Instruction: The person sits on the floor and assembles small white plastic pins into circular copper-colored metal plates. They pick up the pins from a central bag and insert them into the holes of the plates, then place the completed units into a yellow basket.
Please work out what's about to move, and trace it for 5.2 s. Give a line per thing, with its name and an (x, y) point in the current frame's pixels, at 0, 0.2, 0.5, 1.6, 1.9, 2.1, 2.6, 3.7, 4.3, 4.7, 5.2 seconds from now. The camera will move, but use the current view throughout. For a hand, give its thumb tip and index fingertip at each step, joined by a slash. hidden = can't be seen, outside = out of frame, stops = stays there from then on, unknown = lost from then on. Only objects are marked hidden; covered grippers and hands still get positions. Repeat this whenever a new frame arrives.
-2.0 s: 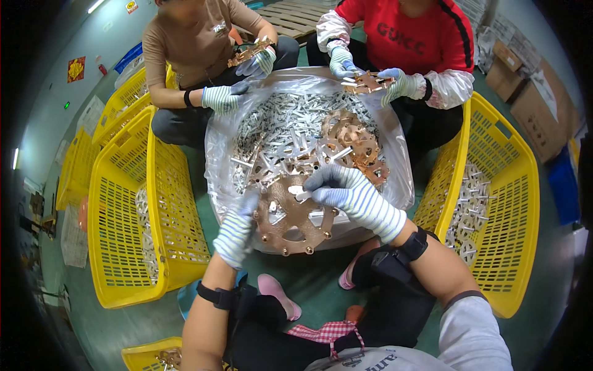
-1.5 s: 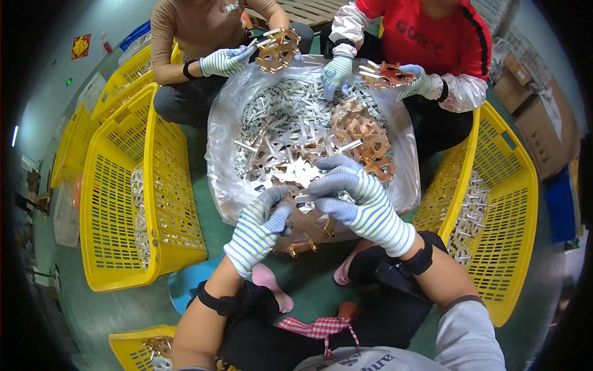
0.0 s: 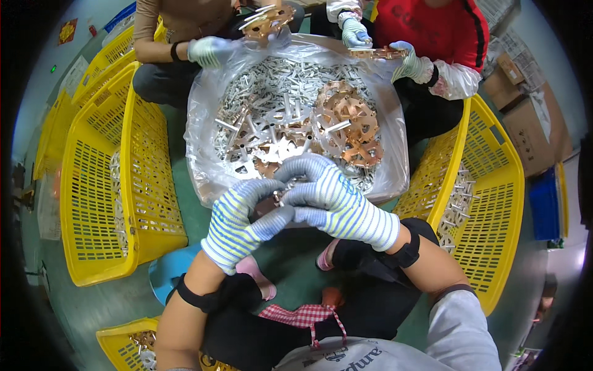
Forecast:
round copper plate: (273, 204) (271, 205) (272, 206) (278, 205) (286, 204) (251, 186) (252, 179) (291, 192) (292, 210) (281, 195) (286, 191)
white plastic pin: (279, 197) (277, 197) hidden hidden hidden (239, 156) (234, 141) hidden hidden hidden hidden
white plastic pin: hidden hidden hidden hidden hidden hidden hidden (297, 156) (290, 164) (287, 171) (284, 188)
left hand: (289, 215)/(279, 188) (288, 217)/(277, 188) (289, 219)/(281, 190) (291, 218)/(284, 191) (269, 185)/(266, 174) (218, 151)/(222, 151) (215, 150)/(221, 146) (278, 178)/(277, 163) (288, 176)/(290, 170) (292, 188)/(286, 169) (278, 187)/(282, 166)
right hand: (291, 223)/(287, 205) (292, 220)/(288, 204) (295, 220)/(289, 203) (297, 221)/(295, 207) (314, 170)/(309, 163) (334, 159)/(336, 158) (303, 187)/(296, 177) (315, 157)/(313, 149) (306, 174)/(290, 152) (303, 179)/(299, 164) (296, 196)/(291, 180)

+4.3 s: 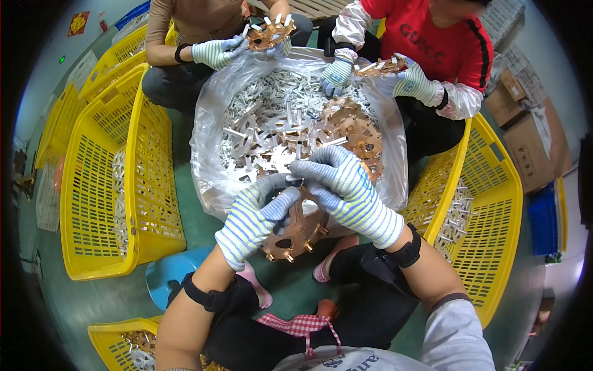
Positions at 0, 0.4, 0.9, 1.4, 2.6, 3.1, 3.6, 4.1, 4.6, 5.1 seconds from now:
round copper plate: (295, 223) (285, 208) (290, 204) (285, 197) (268, 195) (282, 218) (292, 205) (283, 200) (274, 204) (275, 209)
white plastic pin: hidden hidden hidden hidden (298, 177) (312, 209) (309, 205) (307, 201) (305, 197) (306, 192)
white plastic pin: (295, 179) (291, 186) (288, 202) (284, 198) (278, 174) (298, 204) (294, 200) (290, 195) (285, 190) (281, 183)
white plastic pin: hidden hidden hidden hidden hidden (308, 173) (288, 199) (277, 200) (267, 201) (264, 196)
left hand: (292, 190)/(294, 184) (296, 202)/(290, 183) (282, 201)/(287, 180) (297, 214)/(289, 184) (255, 182)/(256, 168) (278, 201)/(281, 185) (282, 199)/(284, 184) (294, 212)/(289, 187) (260, 182)/(257, 172) (253, 176)/(256, 171)
right hand: (310, 189)/(296, 168) (307, 193)/(303, 180) (299, 210)/(295, 195) (301, 213)/(296, 196) (328, 204)/(324, 197) (319, 179)/(314, 167) (299, 209)/(298, 195) (297, 219)/(291, 201) (332, 168)/(330, 164) (330, 196)/(328, 190)

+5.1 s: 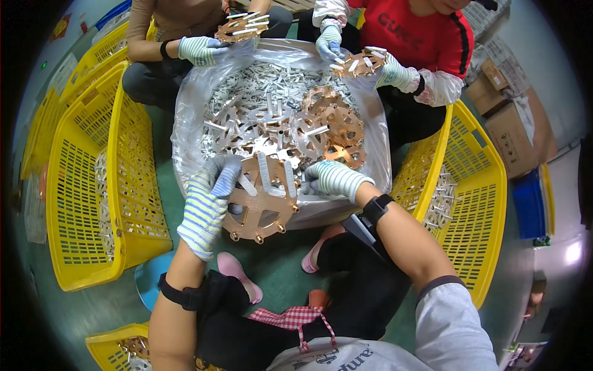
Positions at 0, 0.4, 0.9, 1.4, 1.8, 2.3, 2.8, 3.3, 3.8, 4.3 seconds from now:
round copper plate: (259, 198) (272, 188) (275, 187) (273, 184) (269, 182) (274, 201) (276, 217) (271, 217) (266, 159) (269, 150)
white plastic pin: (290, 179) hidden hidden hidden hidden (305, 210) (312, 223) (306, 231) (260, 201) (256, 194)
white plastic pin: (264, 172) (285, 171) hidden hidden hidden (293, 190) (295, 201) (292, 214) (287, 187) (281, 184)
white plastic pin: (247, 185) hidden hidden hidden hidden (273, 182) (275, 190) (278, 198) (293, 167) (296, 169)
white plastic pin: hidden hidden (272, 185) (270, 182) (261, 188) (251, 196) (245, 182) (271, 162) (297, 143) (301, 144)
left hand: (236, 165)/(239, 161) (261, 182)/(262, 164) (268, 181)/(271, 163) (264, 182)/(269, 163) (277, 192)/(270, 168) (249, 170)/(253, 166) (262, 182)/(258, 173) (251, 173)/(242, 158) (228, 159)/(230, 148) (254, 171)/(240, 149)
right hand: (313, 185)/(310, 179) (308, 161)/(301, 152) (285, 194)/(279, 181) (282, 194)/(278, 179) (281, 202)/(274, 185) (305, 159)/(289, 138) (298, 165)/(278, 158) (278, 192)/(263, 172) (308, 155)/(294, 132) (299, 155)/(291, 135)

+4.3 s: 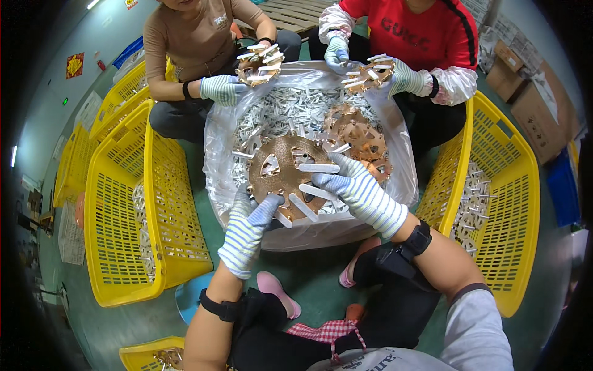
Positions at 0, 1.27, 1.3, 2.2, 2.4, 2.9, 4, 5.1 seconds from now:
round copper plate: (290, 177) (277, 176) (276, 174) (261, 188) (275, 196) (275, 198) (298, 210) (291, 198)
white plastic pin: (282, 218) hidden hidden (239, 218) (246, 226) (250, 228) (270, 235) hidden
white plastic pin: (304, 207) hidden hidden (261, 220) (265, 229) (269, 230) (284, 239) hidden
white plastic pin: (317, 192) (303, 207) (301, 205) (281, 208) (288, 223) (290, 223) (304, 234) hidden
white plastic pin: (319, 168) (307, 189) (307, 185) (291, 189) (302, 207) (301, 206) (318, 221) hidden
left hand: (278, 198)/(265, 178) (284, 202)/(271, 192) (283, 201)/(269, 191) (226, 184)/(231, 179) (241, 185)/(244, 176) (241, 187)/(245, 181) (269, 195)/(270, 187) (293, 213)/(290, 189)
right hand: (317, 179)/(310, 160) (314, 195)/(303, 175) (315, 195)/(303, 175) (325, 213)/(322, 204) (329, 195)/(322, 188) (339, 198)/(335, 193) (327, 176)/(331, 167) (300, 218)/(297, 203)

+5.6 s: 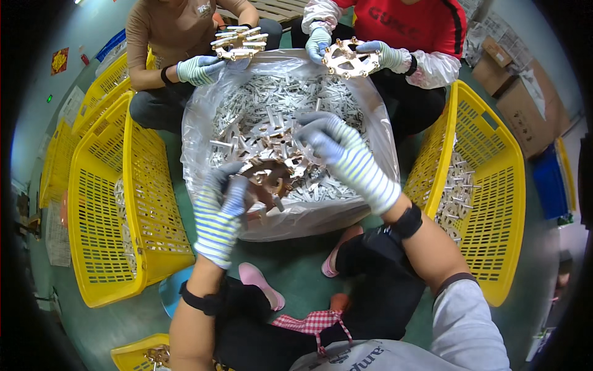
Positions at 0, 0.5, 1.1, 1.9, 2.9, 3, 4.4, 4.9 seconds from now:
round copper plate: (262, 185) (255, 194) (278, 203) (276, 203) (250, 195) (246, 195) (277, 209) (267, 198)
white plastic pin: hidden (223, 225) (246, 232) hidden hidden hidden hidden hidden
white plastic pin: hidden (244, 229) (267, 238) hidden hidden hidden hidden hidden
white plastic pin: hidden (267, 224) (291, 232) hidden hidden hidden hidden hidden
white plastic pin: hidden (283, 209) (305, 214) hidden hidden hidden hidden hidden
left hand: (242, 180)/(238, 167) (221, 175)/(225, 167) (247, 186)/(252, 171) (266, 202)/(268, 175) (234, 180)/(232, 169) (231, 179)/(229, 169) (267, 193)/(266, 173) (282, 202)/(267, 188)
right hand: (305, 142)/(298, 141) (324, 196)/(315, 188) (320, 145)/(320, 145) (281, 196)/(277, 186) (305, 151)/(304, 146) (311, 151)/(309, 149) (287, 196)/(281, 180) (278, 210)/(275, 194)

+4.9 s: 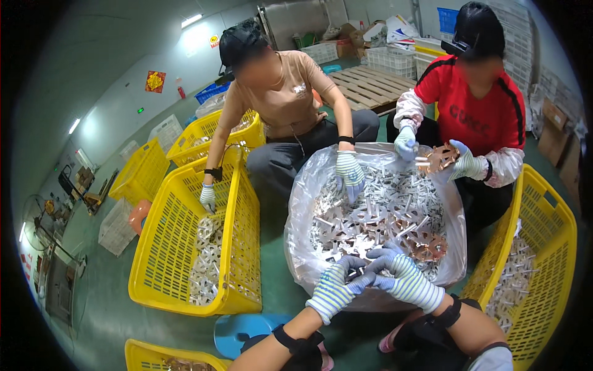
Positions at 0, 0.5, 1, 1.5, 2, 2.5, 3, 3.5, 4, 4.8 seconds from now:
round copper plate: (363, 274) (366, 277) (352, 272) (357, 276) (366, 287) (370, 283) (359, 273) (366, 285) (365, 274) (360, 264)
left hand: (374, 278)/(362, 266) (359, 261)/(352, 256) (339, 255)/(337, 248) (344, 256)/(346, 252) (360, 265)/(363, 255) (361, 268)/(367, 257) (372, 276)/(365, 260) (361, 266)/(359, 259) (347, 262)/(346, 251) (339, 253)/(338, 246)
right hand: (371, 283)/(371, 272) (396, 257)/(392, 244) (401, 282)/(397, 275) (397, 259)/(396, 254) (382, 271)/(380, 260) (378, 275)/(378, 266) (376, 279)/(377, 271) (375, 278)/(374, 259) (390, 256)/(390, 229) (382, 268)/(380, 243)

